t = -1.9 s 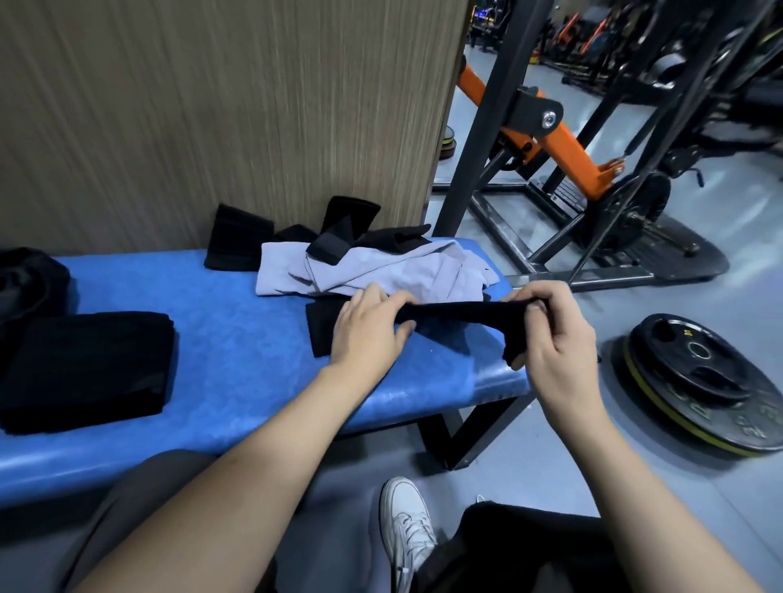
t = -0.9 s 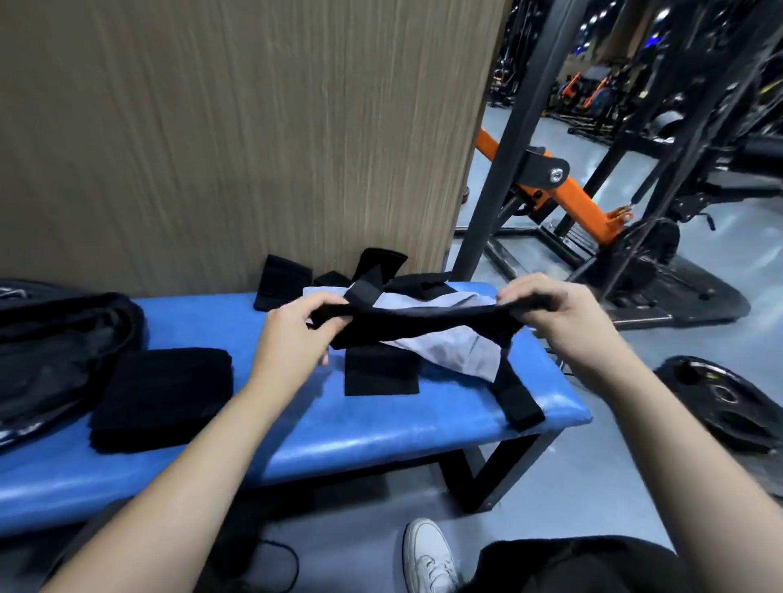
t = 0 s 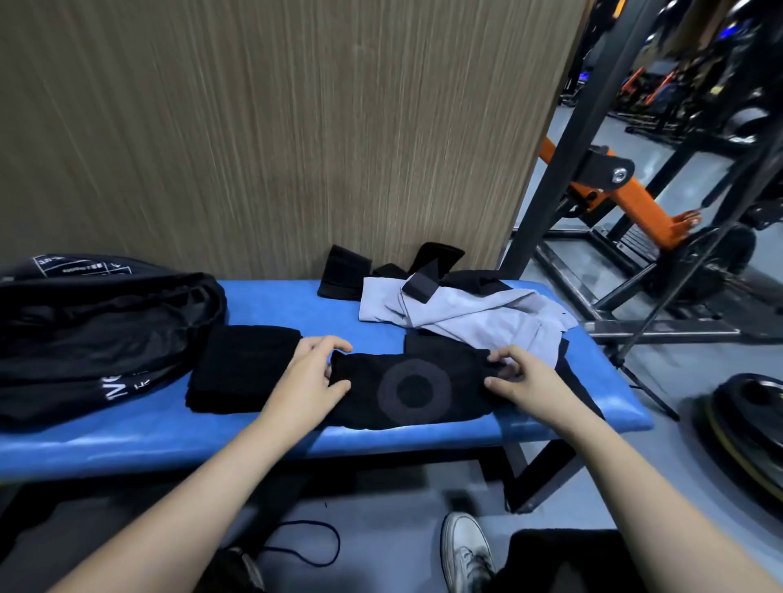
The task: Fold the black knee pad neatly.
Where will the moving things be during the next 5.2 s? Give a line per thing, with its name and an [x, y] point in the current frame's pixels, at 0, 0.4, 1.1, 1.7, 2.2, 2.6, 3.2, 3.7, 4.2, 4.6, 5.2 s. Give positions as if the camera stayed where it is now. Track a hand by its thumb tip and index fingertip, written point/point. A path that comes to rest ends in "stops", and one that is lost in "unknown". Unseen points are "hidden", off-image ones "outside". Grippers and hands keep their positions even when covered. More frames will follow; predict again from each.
black knee pad: [415, 390] [416, 398] [439, 399] [383, 401] [393, 379] [349, 348] [247, 359] [260, 351] [239, 352] stops
left hand: [345, 385]/[353, 357] [352, 382]/[362, 369] [369, 385]/[371, 370] [366, 380]/[373, 361] [362, 376]/[370, 330] [308, 352]/[330, 328] [216, 355]/[220, 335] [239, 350]/[243, 327] [245, 362]/[248, 330] [241, 356]/[239, 332] [377, 317]/[377, 304]
right hand: [486, 382]/[489, 366] [479, 401]/[469, 361] [506, 384]/[495, 369] [383, 389]/[369, 365] [435, 359]/[427, 326] [380, 350]/[378, 304] [276, 354]/[267, 335] [271, 349]/[277, 315] [257, 373]/[261, 333] [247, 368]/[255, 328] [405, 321]/[402, 301]

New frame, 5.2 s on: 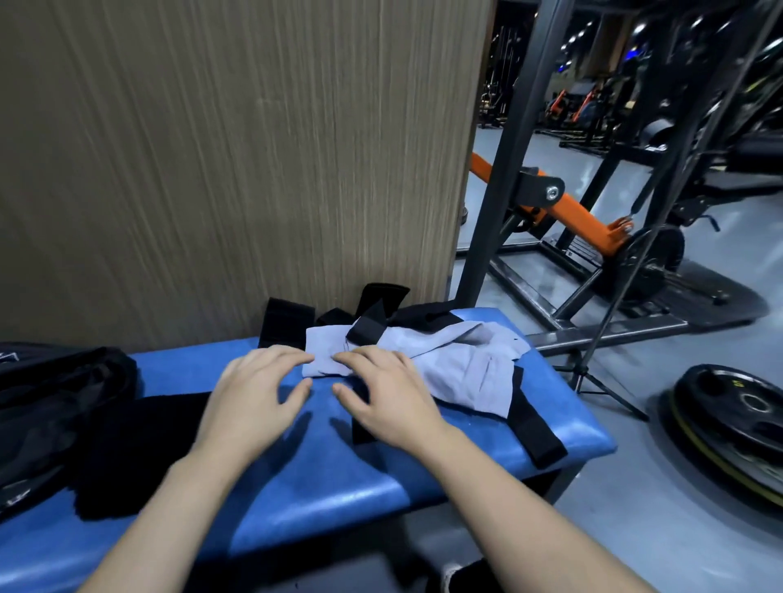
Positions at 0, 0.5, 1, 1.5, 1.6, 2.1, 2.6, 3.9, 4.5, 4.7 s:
black knee pad: [425, 315] [435, 313] [440, 302] [388, 336] [374, 371] [315, 415] [336, 427] [281, 484] [285, 458] [286, 466]
left hand: [307, 382]/[310, 363] [426, 314]/[423, 291] [441, 287]/[441, 286] [408, 381]/[392, 318] [392, 436]/[370, 348] [293, 410]/[306, 414] [258, 419]/[241, 377] [261, 451]/[281, 440] [244, 453]/[254, 416] [244, 437]/[256, 409]
right hand: [339, 382]/[338, 356] [439, 322]/[440, 301] [445, 309]/[448, 299] [394, 314]/[401, 322] [372, 338]/[377, 345] [270, 447]/[279, 406] [397, 403]/[386, 388] [278, 467]/[261, 425] [323, 448]/[329, 395] [325, 453]/[326, 391]

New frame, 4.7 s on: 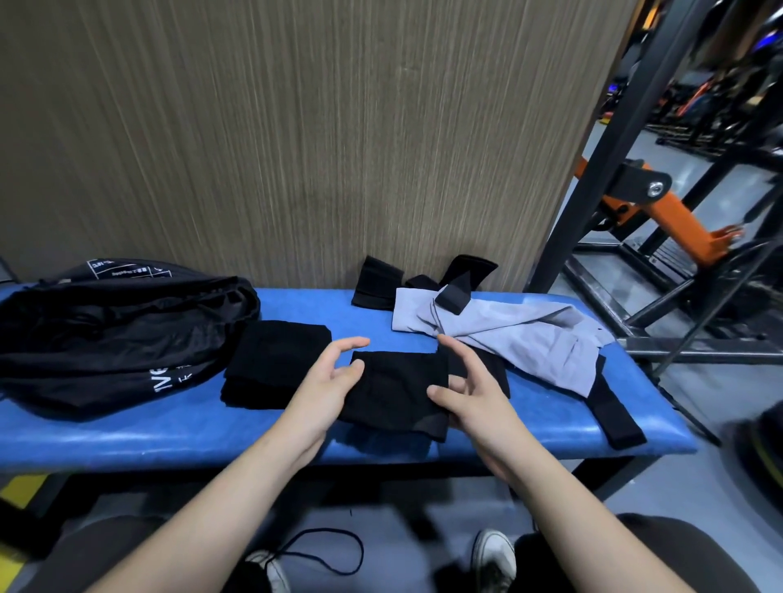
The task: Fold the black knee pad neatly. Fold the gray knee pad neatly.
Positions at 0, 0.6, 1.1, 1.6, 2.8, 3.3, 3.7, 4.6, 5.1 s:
black knee pad: [395, 393] [346, 349] [284, 340] [296, 348] [250, 352] stops
gray knee pad: [507, 318] [507, 318] [507, 318] [507, 318] [507, 318] [507, 318] [509, 313] [519, 304] [484, 306]
left hand: [363, 362]/[374, 341] [326, 360]/[334, 329] [254, 348]/[253, 318] [271, 339]/[271, 312] [268, 326]/[263, 319] [429, 330]/[422, 317] [474, 338]/[472, 315] [454, 293]/[466, 291] [407, 280]/[411, 279]
right hand: [427, 389]/[434, 338] [369, 353]/[365, 334] [306, 347]/[308, 326] [310, 346]/[317, 317] [306, 368]/[313, 328] [486, 361]/[481, 338] [555, 328]/[563, 306] [602, 293]/[596, 285] [571, 285]/[573, 282]

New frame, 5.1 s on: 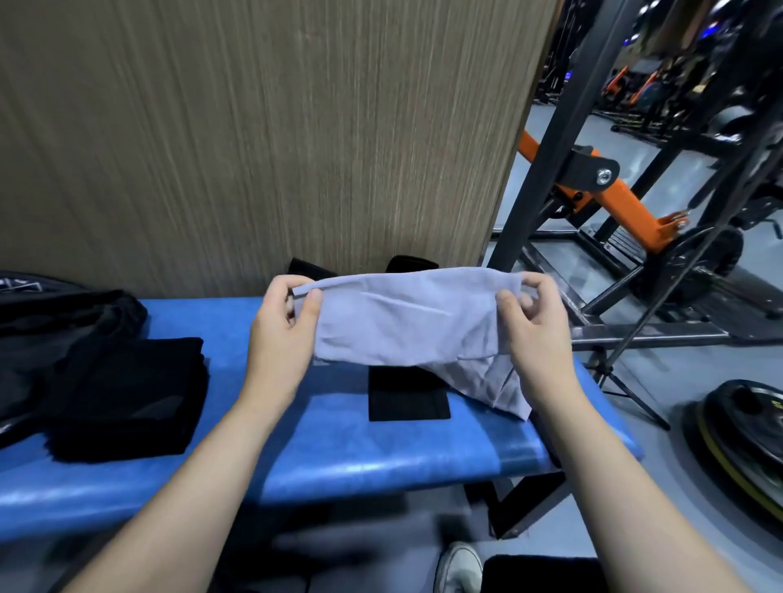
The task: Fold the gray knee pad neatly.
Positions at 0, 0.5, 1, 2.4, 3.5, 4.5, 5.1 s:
gray knee pad: [410, 318] [324, 395] [316, 371] [281, 424] [285, 418] [245, 402] [245, 402]
gray knee pad: [483, 380] [483, 380] [483, 380] [483, 380] [483, 380] [483, 380] [442, 341]
left hand: [316, 293]/[320, 292] [220, 396]/[222, 371] [203, 397]/[229, 372] [248, 424]/[269, 393] [252, 429]/[277, 382] [333, 327]/[342, 321] [377, 315]/[371, 313]
right hand: [504, 292]/[505, 288] [407, 356]/[406, 334] [411, 362]/[398, 345] [285, 382]/[287, 377] [306, 430]/[304, 396] [463, 353]/[457, 346] [496, 362]/[504, 341]

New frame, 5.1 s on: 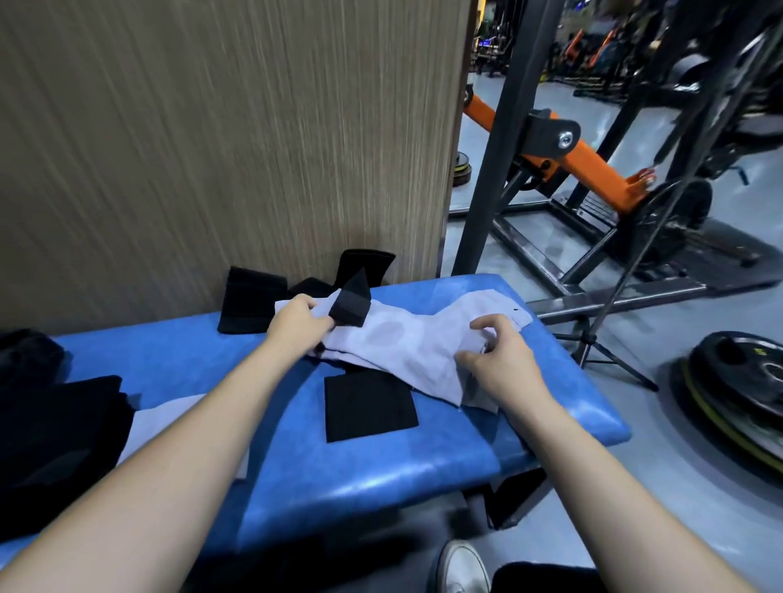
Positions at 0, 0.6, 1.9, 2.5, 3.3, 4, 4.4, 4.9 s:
gray knee pad: [398, 341] [394, 335] [311, 452] [278, 406] [181, 429] [191, 435] [166, 434] [166, 434]
gray knee pad: hidden [429, 368] [429, 368] [429, 368] [429, 368] [429, 368] [429, 368] [421, 353]
left hand: [330, 318]/[326, 317] [309, 325]/[296, 321] [296, 429]/[306, 396] [245, 391]/[232, 336] [143, 434]/[143, 398] [169, 445]/[173, 399] [252, 354]/[262, 339] [343, 344]/[327, 325]
right hand: [463, 355]/[470, 330] [500, 326]/[492, 311] [297, 418]/[285, 397] [324, 378]/[322, 340] [218, 403]/[222, 374] [216, 444]/[218, 396] [383, 356]/[377, 343] [503, 365]/[511, 345]

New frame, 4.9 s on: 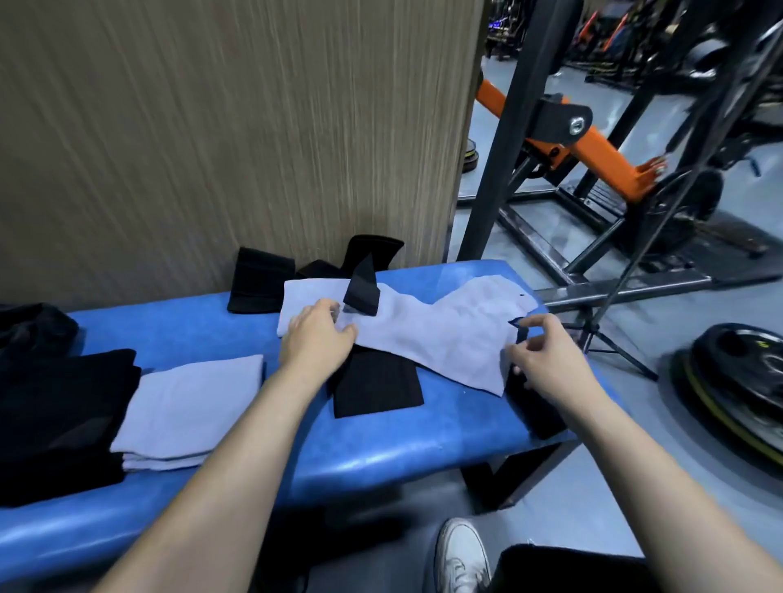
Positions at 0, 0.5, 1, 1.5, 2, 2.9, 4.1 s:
gray knee pad: [428, 335] [438, 328] [400, 357] [372, 393] [390, 381] [333, 411] [174, 385]
left hand: [351, 325]/[335, 307] [363, 323]/[361, 291] [296, 370]/[325, 319] [295, 379]/[307, 357] [293, 397]/[308, 353] [315, 385]/[322, 350] [163, 389]/[154, 353]
right hand: [508, 349]/[517, 329] [500, 341]/[511, 309] [490, 347]/[470, 328] [478, 364]/[450, 343] [503, 368]/[479, 334] [329, 367]/[322, 333] [249, 362]/[234, 324]

